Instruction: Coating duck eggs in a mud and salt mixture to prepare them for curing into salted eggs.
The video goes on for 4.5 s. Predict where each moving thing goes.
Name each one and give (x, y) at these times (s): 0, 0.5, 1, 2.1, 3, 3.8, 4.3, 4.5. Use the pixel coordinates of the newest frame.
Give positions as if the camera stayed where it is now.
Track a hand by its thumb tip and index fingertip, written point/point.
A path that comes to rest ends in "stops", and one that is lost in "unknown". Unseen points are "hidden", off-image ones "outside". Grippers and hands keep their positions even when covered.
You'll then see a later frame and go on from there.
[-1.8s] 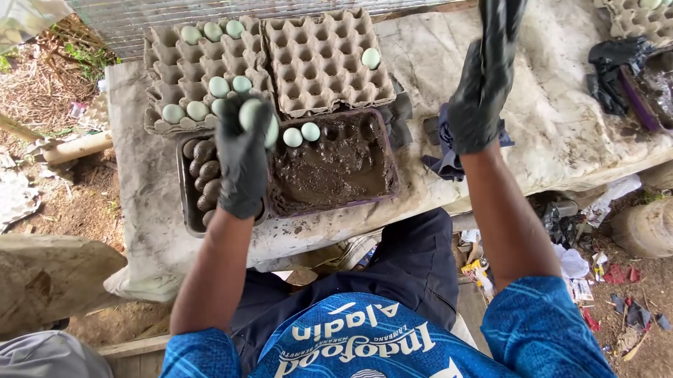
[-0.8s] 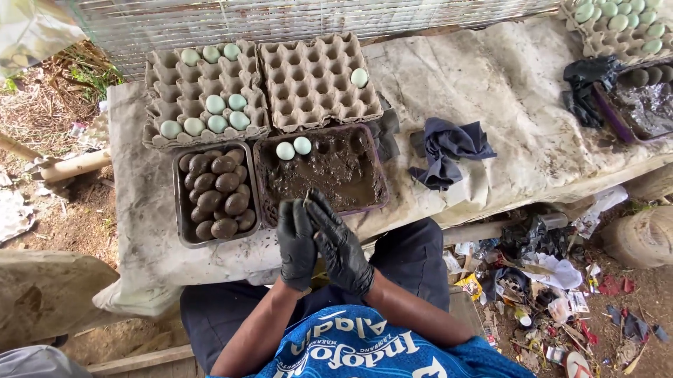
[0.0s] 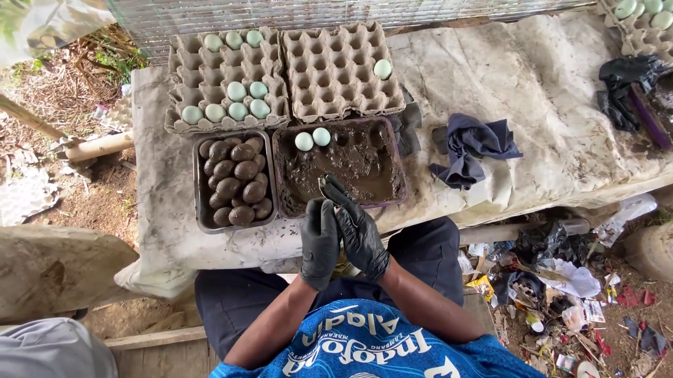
small piece of sandpaper: (322, 185) (314, 192) (326, 184) (319, 193) (316, 199) (313, 200) (317, 193) (315, 192)
left hand: (327, 197)/(333, 203) (296, 190)/(296, 191) (314, 189)/(317, 191) (326, 199)/(316, 177) (299, 192)/(297, 177) (299, 192)/(296, 172) (312, 195)/(316, 179) (309, 192)/(310, 178)
right hand: (333, 206)/(323, 183) (319, 222)/(309, 196) (336, 207)/(324, 185) (325, 211)/(317, 190) (316, 229)/(308, 202) (323, 232)/(312, 203) (324, 218)/(318, 194) (315, 215)/(314, 194)

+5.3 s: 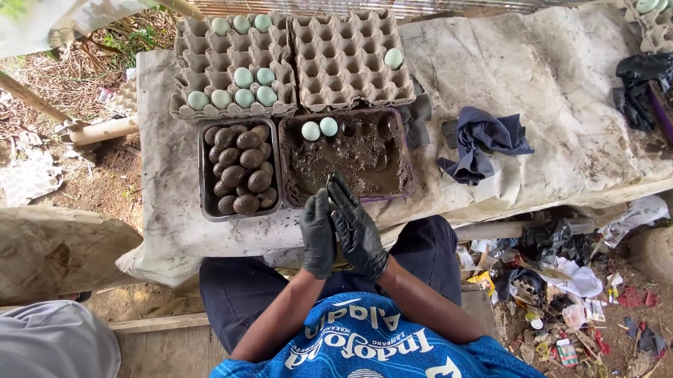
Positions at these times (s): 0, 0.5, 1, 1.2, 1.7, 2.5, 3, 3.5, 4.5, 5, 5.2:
left hand: (322, 196)/(329, 194) (312, 182)/(317, 195) (333, 190)/(328, 196) (308, 183)/(314, 186) (322, 187)/(323, 193) (316, 187)/(324, 189) (322, 191)/(325, 194) (326, 192)/(329, 195) (321, 193)/(331, 196) (308, 179)/(313, 180) (318, 201)/(327, 191)
right hand: (330, 210)/(326, 184) (333, 211)/(327, 185) (342, 208)/(335, 180) (338, 225)/(325, 189) (343, 214)/(332, 180) (339, 213)/(326, 183) (347, 227)/(328, 199) (348, 215)/(330, 184) (349, 215)/(332, 184) (340, 224)/(324, 197) (337, 224)/(332, 193)

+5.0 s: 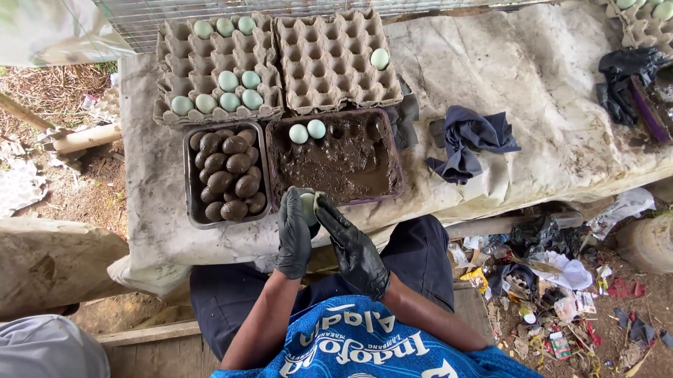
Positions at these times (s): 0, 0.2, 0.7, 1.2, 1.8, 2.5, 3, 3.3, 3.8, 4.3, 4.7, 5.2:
pale blue-green duck egg: (307, 208) (316, 209) (326, 222) (336, 231) (307, 213) (307, 204) (324, 221) (320, 219) (313, 215) (315, 215) (320, 221) (317, 220)
small piece of sandpaper: (318, 198) (324, 196) (329, 185) (333, 175) (318, 198) stops
left hand: (296, 185)/(302, 186) (308, 206)/(317, 196) (334, 212)/(334, 210) (335, 217)/(336, 221) (304, 200)/(303, 201) (298, 193)/(301, 194) (321, 207)/(316, 210) (325, 212)/(328, 213) (291, 195)/(309, 202) (305, 202)/(312, 201) (307, 203)/(309, 207) (312, 202)/(314, 205)
right hand: (329, 231)/(312, 203) (326, 230)/(320, 199) (331, 216)/(329, 188) (351, 202)/(345, 183) (333, 236)/(318, 199) (332, 239)/(310, 207) (331, 225)/(327, 196) (331, 218)/(320, 195) (329, 232)/(320, 207) (328, 226)/(322, 196) (328, 226)/(323, 194) (324, 225)/(317, 196)

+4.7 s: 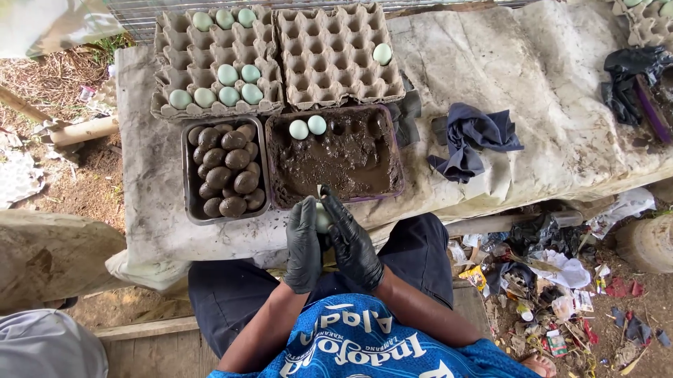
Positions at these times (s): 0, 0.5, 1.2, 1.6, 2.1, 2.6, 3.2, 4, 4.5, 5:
pale blue-green duck egg: (320, 217) (317, 217) (321, 217) (322, 220) (319, 211) (312, 208) (309, 211) (312, 211) (314, 212) (336, 226)
small piece of sandpaper: (320, 191) (319, 191) (324, 190) (324, 191) (322, 188) (320, 192) (320, 195) (320, 196) (322, 196) (337, 185)
left hand: (308, 199)/(309, 203) (312, 199)/(314, 201) (323, 201)/(328, 206) (313, 203)/(318, 208) (310, 203)/(316, 201) (308, 200)/(312, 200) (294, 195)/(300, 196) (301, 197)/(310, 202) (299, 192)/(307, 199) (341, 212)/(345, 215)
right hand: (329, 223)/(324, 191) (324, 222)/(318, 192) (333, 228)/(329, 202) (333, 225)/(325, 189) (334, 225)/(321, 193) (335, 232)/(316, 200) (335, 233)/(318, 203) (338, 236)/(312, 206) (329, 231)/(318, 202) (343, 196)/(342, 175)

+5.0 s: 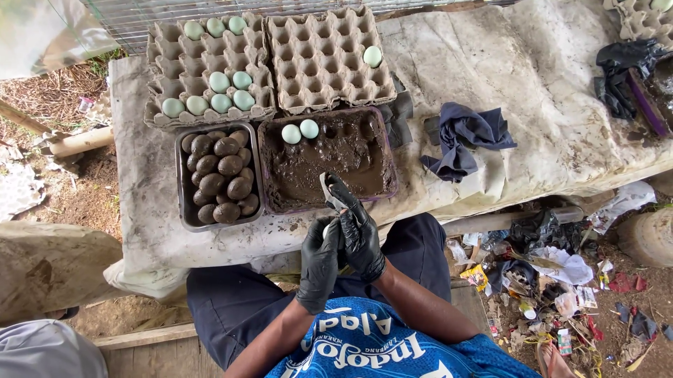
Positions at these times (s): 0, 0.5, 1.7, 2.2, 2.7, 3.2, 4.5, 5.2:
pale blue-green duck egg: (329, 230) (311, 214) (326, 226) (308, 220) (320, 229) (311, 222) (315, 224) hidden
small piece of sandpaper: (326, 189) (320, 198) (319, 194) (315, 202) (314, 201) (310, 200) (318, 202) (317, 199)
left hand: (334, 216)/(337, 219) (303, 206)/(307, 206) (345, 224)/(329, 213) (298, 203)/(300, 203) (316, 209)/(318, 210) (298, 208)/(303, 206) (298, 213)/(306, 206) (319, 222)/(323, 219)
right hand: (332, 200)/(331, 179) (329, 238)/(315, 212) (339, 229)/(325, 190) (337, 240)/(317, 209) (330, 230)/(314, 203) (327, 237)/(300, 210) (317, 238)/(316, 209) (322, 226)/(317, 200)

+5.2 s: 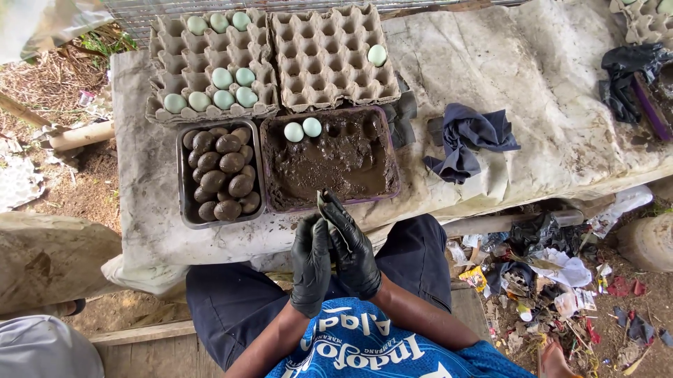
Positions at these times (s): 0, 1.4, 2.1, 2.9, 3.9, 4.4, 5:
pale blue-green duck egg: hidden (321, 230) (318, 232) (316, 229) (320, 227) (308, 218) (309, 217)
left hand: (321, 221)/(325, 218) (316, 213)/(319, 215) (312, 217)/(313, 213) (316, 217)/(308, 215) (314, 218)/(306, 211) (297, 202)/(297, 206) (304, 210)/(309, 211)
right hand: (324, 226)/(320, 199) (329, 232)/(321, 197) (332, 233)/(315, 203) (342, 246)/(331, 222) (331, 233)/(324, 200) (337, 257)/(330, 234) (324, 236)/(314, 207)

